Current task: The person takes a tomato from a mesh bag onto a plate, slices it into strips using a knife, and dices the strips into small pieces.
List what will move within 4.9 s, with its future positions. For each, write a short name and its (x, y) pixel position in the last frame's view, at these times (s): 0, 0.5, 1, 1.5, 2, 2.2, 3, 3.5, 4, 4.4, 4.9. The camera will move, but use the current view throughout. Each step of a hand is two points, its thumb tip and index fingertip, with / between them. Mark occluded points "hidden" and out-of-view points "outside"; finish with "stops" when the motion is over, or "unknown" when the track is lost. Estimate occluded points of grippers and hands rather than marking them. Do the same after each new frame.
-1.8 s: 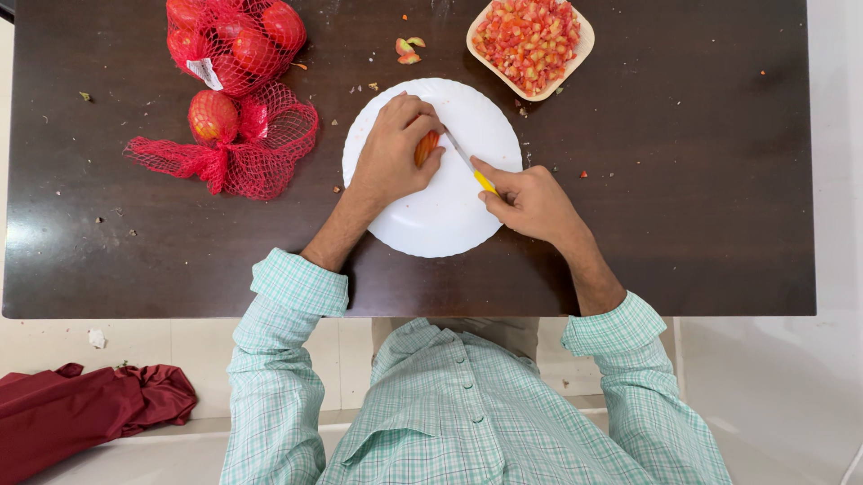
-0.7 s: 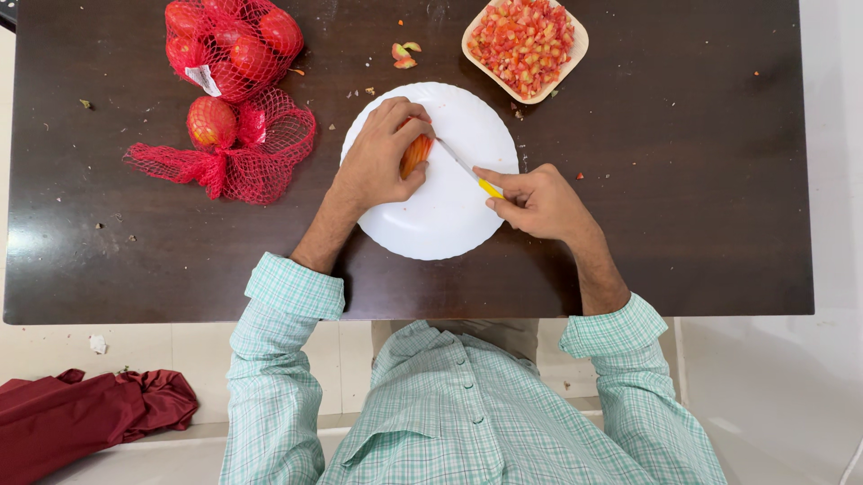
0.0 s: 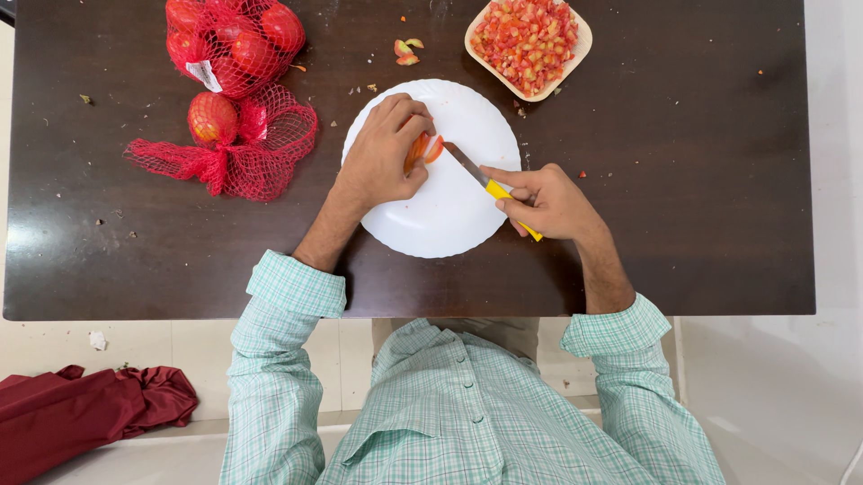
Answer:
yellow-handled knife: (489, 187) (493, 183) (486, 176) (480, 180) (478, 190) (484, 190) (475, 192) (473, 202) (478, 198) stops
partly cut tomato: (414, 145) (414, 130) (417, 125) hidden hidden hidden hidden hidden hidden hidden hidden
thin tomato slice: (433, 150) (438, 145) (444, 140) (448, 141) (447, 138) (447, 142) (446, 147) stops
left hand: (416, 167)/(427, 136) (431, 155)/(430, 142) (443, 144)/(433, 139) (442, 144)/(441, 139) (441, 140)/(436, 138) (441, 146)/(439, 139) (437, 150)/(440, 145) stops
right hand: (501, 202)/(479, 170) (507, 201)/(485, 167) (497, 199)/(479, 153) (486, 203)/(472, 163) (490, 221)/(477, 182) (490, 216)/(482, 175) (480, 218)/(470, 178) (482, 235)/(475, 196) (482, 222)/(474, 183) (478, 212)/(471, 173) (483, 220)/(476, 180)

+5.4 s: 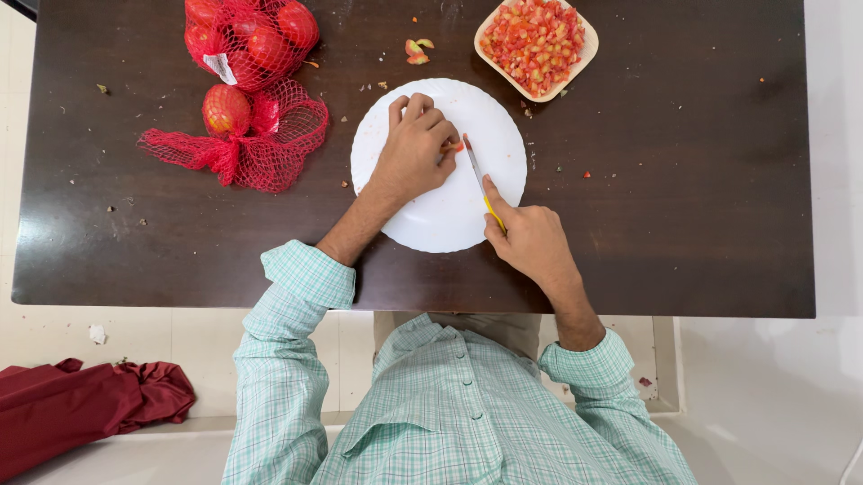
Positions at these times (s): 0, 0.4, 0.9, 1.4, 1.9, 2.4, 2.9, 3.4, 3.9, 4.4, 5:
yellow-handled knife: (484, 194) (491, 196) (481, 196) (479, 216) (486, 206) (487, 193) (488, 189) (478, 194) (471, 191) (487, 201) (471, 202)
right hand: (488, 219)/(485, 180) (496, 220)/(492, 181) (485, 219)/(480, 181) (482, 244)/(478, 206) (488, 229)/(493, 199) (487, 217)/(503, 204) (489, 215)/(501, 199) (480, 217)/(489, 201) (472, 210)/(481, 200) (488, 227)/(498, 212) (475, 228)/(479, 214)

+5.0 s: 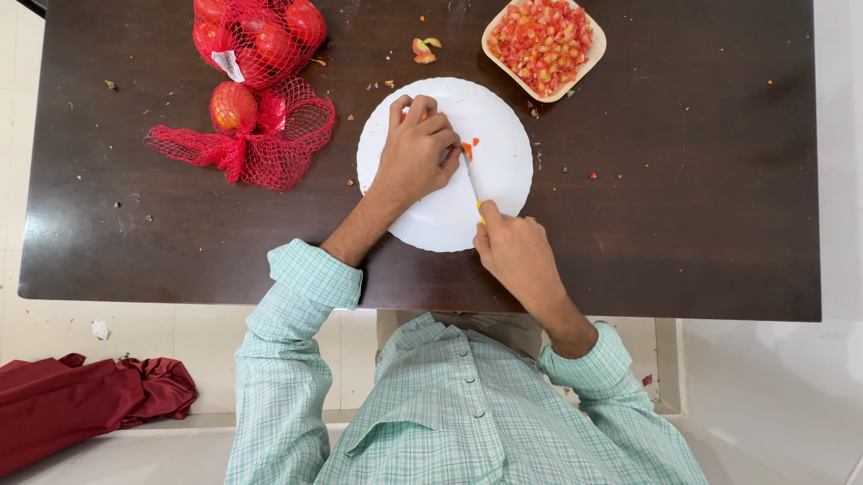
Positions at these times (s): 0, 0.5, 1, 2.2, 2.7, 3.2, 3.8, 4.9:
left hand: (456, 148)/(454, 145) (450, 147)/(449, 144) (450, 147)/(449, 144) (450, 148)/(448, 145) (449, 145)/(449, 142) (426, 141)/(445, 124) (427, 163)/(449, 127) (445, 148)/(444, 133)
right hand: (481, 226)/(485, 213) (480, 215)/(489, 200) (474, 210)/(482, 199) (472, 219)/(480, 210) (476, 238)/(483, 227) (476, 225)/(483, 209) (469, 232)/(476, 214) (487, 226)/(496, 211)

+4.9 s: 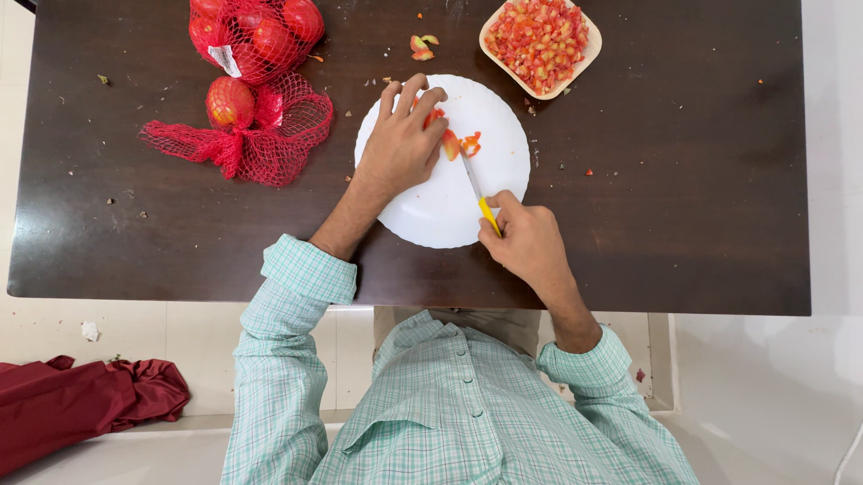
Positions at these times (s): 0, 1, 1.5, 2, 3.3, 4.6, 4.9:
yellow-handled knife: (481, 199) (477, 185) (468, 178) (480, 217) (483, 208) (480, 187) (478, 183)
left hand: (438, 142)/(437, 127) (446, 166)/(443, 127) (445, 163)/(446, 137) (447, 159)/(446, 138) (438, 156)/(444, 139) (446, 149)/(441, 143) (444, 146)/(446, 145)
right hand: (481, 221)/(490, 205) (477, 206)/(486, 194) (467, 198)/(474, 185) (481, 240)/(485, 222) (484, 232)/(490, 210) (480, 210)/(487, 192) (480, 205)/(484, 184)

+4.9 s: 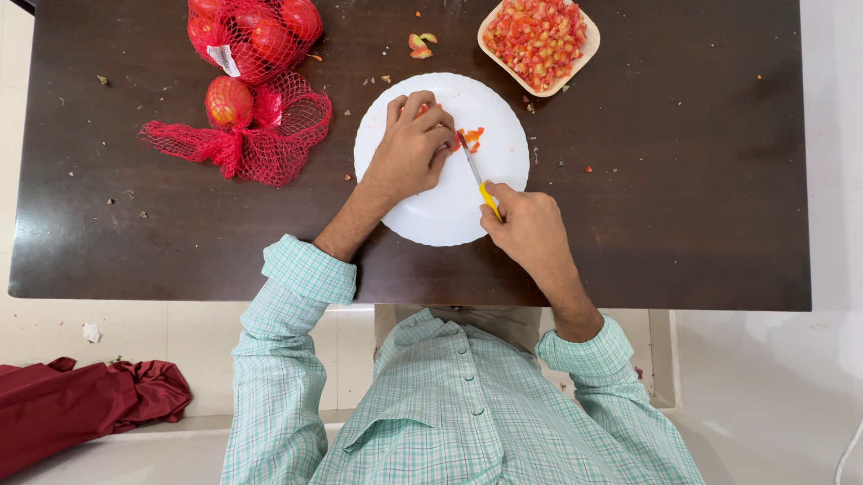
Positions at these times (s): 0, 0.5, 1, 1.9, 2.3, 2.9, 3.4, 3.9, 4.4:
yellow-handled knife: (481, 185) (480, 180) (482, 189) (476, 190) (481, 210) (478, 210) (474, 191) (476, 195) (473, 186)
right hand: (483, 207)/(487, 185) (484, 201)/(485, 178) (483, 211)/(487, 187) (476, 213)/(479, 184) (483, 233)/(483, 203) (479, 235)/(479, 205) (473, 214)/(475, 184) (478, 222)/(480, 191) (472, 209)/(473, 177)

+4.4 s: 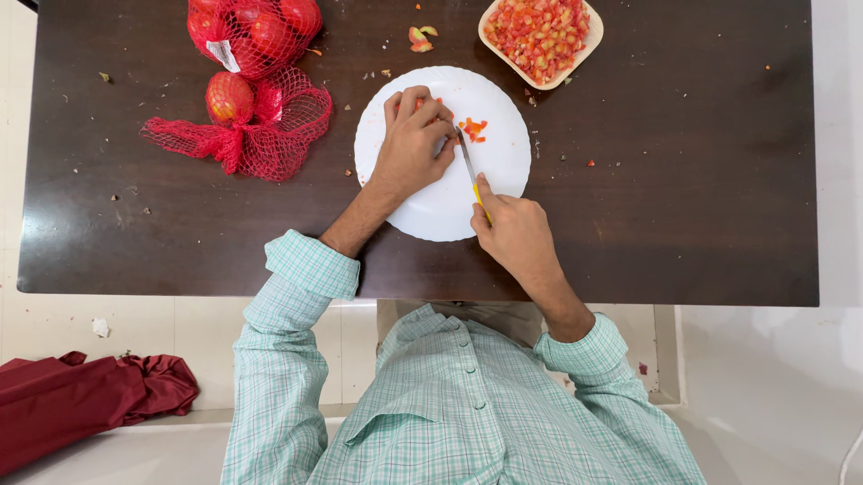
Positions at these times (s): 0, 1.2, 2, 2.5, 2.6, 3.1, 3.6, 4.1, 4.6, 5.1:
left hand: (452, 144)/(450, 141) (447, 143)/(445, 142) (449, 141)/(459, 127) (459, 150)/(455, 140) (458, 149)/(454, 141) (457, 148)/(458, 140) (456, 139)/(455, 133) (440, 137)/(443, 123) (447, 151)/(443, 137) (449, 146)/(445, 139)
right hand: (475, 207)/(477, 176) (472, 224)/(475, 194) (489, 211)/(492, 179) (488, 216)/(490, 185) (486, 217)/(490, 186) (486, 216)/(490, 187) (481, 227)/(481, 198) (483, 223)/(482, 193) (483, 207)/(485, 172) (478, 211)/(473, 179)

